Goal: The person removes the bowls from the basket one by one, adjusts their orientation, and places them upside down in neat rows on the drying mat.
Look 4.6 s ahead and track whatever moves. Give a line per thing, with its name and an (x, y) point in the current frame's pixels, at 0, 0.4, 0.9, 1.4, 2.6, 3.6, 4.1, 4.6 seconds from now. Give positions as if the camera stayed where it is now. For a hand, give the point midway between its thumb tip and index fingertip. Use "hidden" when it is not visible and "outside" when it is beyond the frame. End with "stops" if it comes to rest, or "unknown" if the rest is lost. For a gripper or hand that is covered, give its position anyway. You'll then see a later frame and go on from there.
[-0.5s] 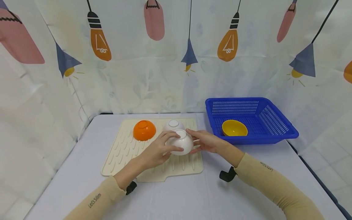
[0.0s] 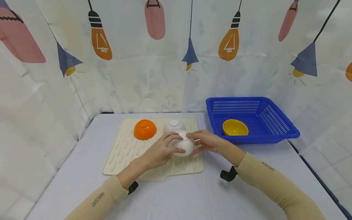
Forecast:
white bowl: (182, 144) (183, 144) (183, 144) (182, 143) (180, 142) (179, 142) (177, 143) (169, 144)
left hand: (171, 153) (173, 153) (176, 152) (176, 146) (174, 144) (172, 145) (170, 145) (161, 147)
right hand: (180, 137) (181, 137) (182, 138) (181, 137) (182, 140) (179, 141) (176, 145) (167, 147)

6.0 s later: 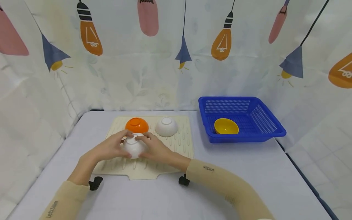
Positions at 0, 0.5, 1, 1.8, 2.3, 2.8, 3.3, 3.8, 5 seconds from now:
white bowl: (135, 146) (128, 147) (127, 149) stops
left hand: (126, 149) (118, 150) (118, 152) (119, 152) (119, 145) (110, 132) (96, 132) (95, 137) (96, 140)
right hand: (130, 149) (123, 149) (123, 152) (126, 151) (133, 146) (139, 145) (143, 145) (149, 142) (172, 126)

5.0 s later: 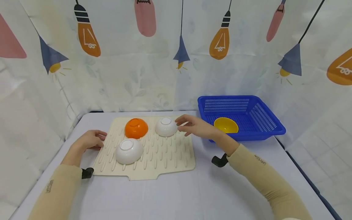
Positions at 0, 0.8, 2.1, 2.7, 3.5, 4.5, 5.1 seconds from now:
yellow bowl: (226, 126) (226, 126) (226, 126) (225, 126) (225, 125) (224, 116) (214, 117)
left hand: (96, 141) (96, 142) (96, 141) (96, 142) (96, 141) (100, 133) (117, 116)
right hand: (171, 126) (201, 112) (224, 115) (226, 123) (227, 122) (225, 112) (216, 113)

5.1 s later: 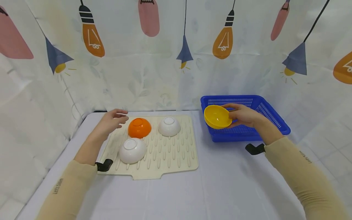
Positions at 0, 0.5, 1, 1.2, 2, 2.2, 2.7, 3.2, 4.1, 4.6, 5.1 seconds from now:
yellow bowl: (218, 117) (208, 119) (197, 122) (193, 123) (180, 128) (179, 129) (177, 132) (177, 132) (176, 131) (176, 131) (177, 134)
left hand: (120, 115) (142, 119) (157, 123) (160, 124) (163, 124) (163, 124) (162, 126) (161, 126) (163, 130) (168, 138) (169, 146)
right hand: (220, 113) (210, 115) (199, 117) (194, 118) (183, 124) stops

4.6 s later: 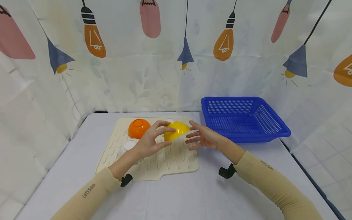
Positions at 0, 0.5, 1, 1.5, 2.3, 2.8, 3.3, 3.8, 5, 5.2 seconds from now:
yellow bowl: (177, 132) (177, 135) (179, 138) (180, 140) (180, 140) (179, 140) (179, 140) (178, 140) stops
left hand: (168, 139) (169, 147) (170, 149) (170, 149) (173, 150) (174, 146) (173, 145) (172, 144) (169, 142) (169, 142)
right hand: (183, 126) (182, 127) (179, 127) (178, 132) (178, 134) (177, 134) (177, 134) (179, 132) (175, 137) (174, 139)

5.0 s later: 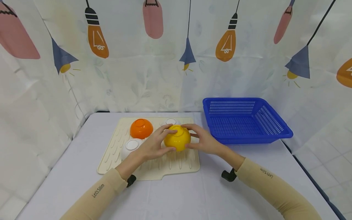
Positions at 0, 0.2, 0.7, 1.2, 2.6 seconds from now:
right hand: (177, 137) (176, 139) (176, 142) (173, 146) unknown

